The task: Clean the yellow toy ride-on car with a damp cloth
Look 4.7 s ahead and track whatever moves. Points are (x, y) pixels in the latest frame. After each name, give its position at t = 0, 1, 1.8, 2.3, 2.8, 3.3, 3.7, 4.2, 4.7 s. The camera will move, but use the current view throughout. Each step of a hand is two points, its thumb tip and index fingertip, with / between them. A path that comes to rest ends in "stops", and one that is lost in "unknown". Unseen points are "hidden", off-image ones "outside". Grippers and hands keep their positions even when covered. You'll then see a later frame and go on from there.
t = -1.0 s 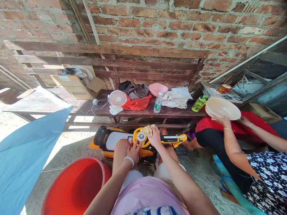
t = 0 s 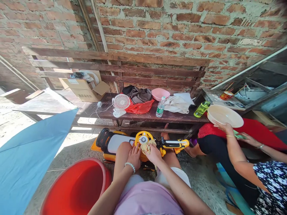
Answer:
pale yellow cloth: (148, 146) (139, 148) (150, 137) (140, 154) (178, 137) (173, 141) (175, 141) (176, 141) (164, 140)
left hand: (137, 160)/(140, 146) (132, 156)/(137, 153) (133, 159)/(138, 146) (134, 158)/(139, 145) (134, 157)/(137, 146) (133, 157)/(137, 146) (133, 156)/(137, 145) (133, 156)/(137, 146) (134, 157)/(137, 144)

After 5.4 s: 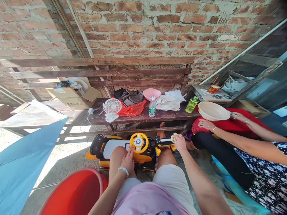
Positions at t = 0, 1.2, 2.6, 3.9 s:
pale yellow cloth: (174, 138) hidden (160, 136) (169, 139)

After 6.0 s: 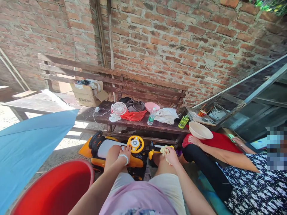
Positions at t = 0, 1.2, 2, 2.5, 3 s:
pale yellow cloth: (165, 151) (163, 142) (159, 141) (156, 141) (138, 133)
left hand: (129, 158)/(133, 147) (128, 158)/(132, 145) (136, 154)/(132, 142) unknown
right hand: (166, 155)/(164, 150) (164, 144)/(162, 140) unknown

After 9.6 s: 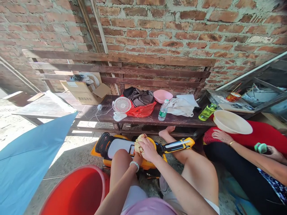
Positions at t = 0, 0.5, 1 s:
pale yellow cloth: (139, 144) (145, 143) (146, 154)
right hand: (143, 152)/(139, 145) (145, 149)/(144, 143) (149, 165)/(147, 158)

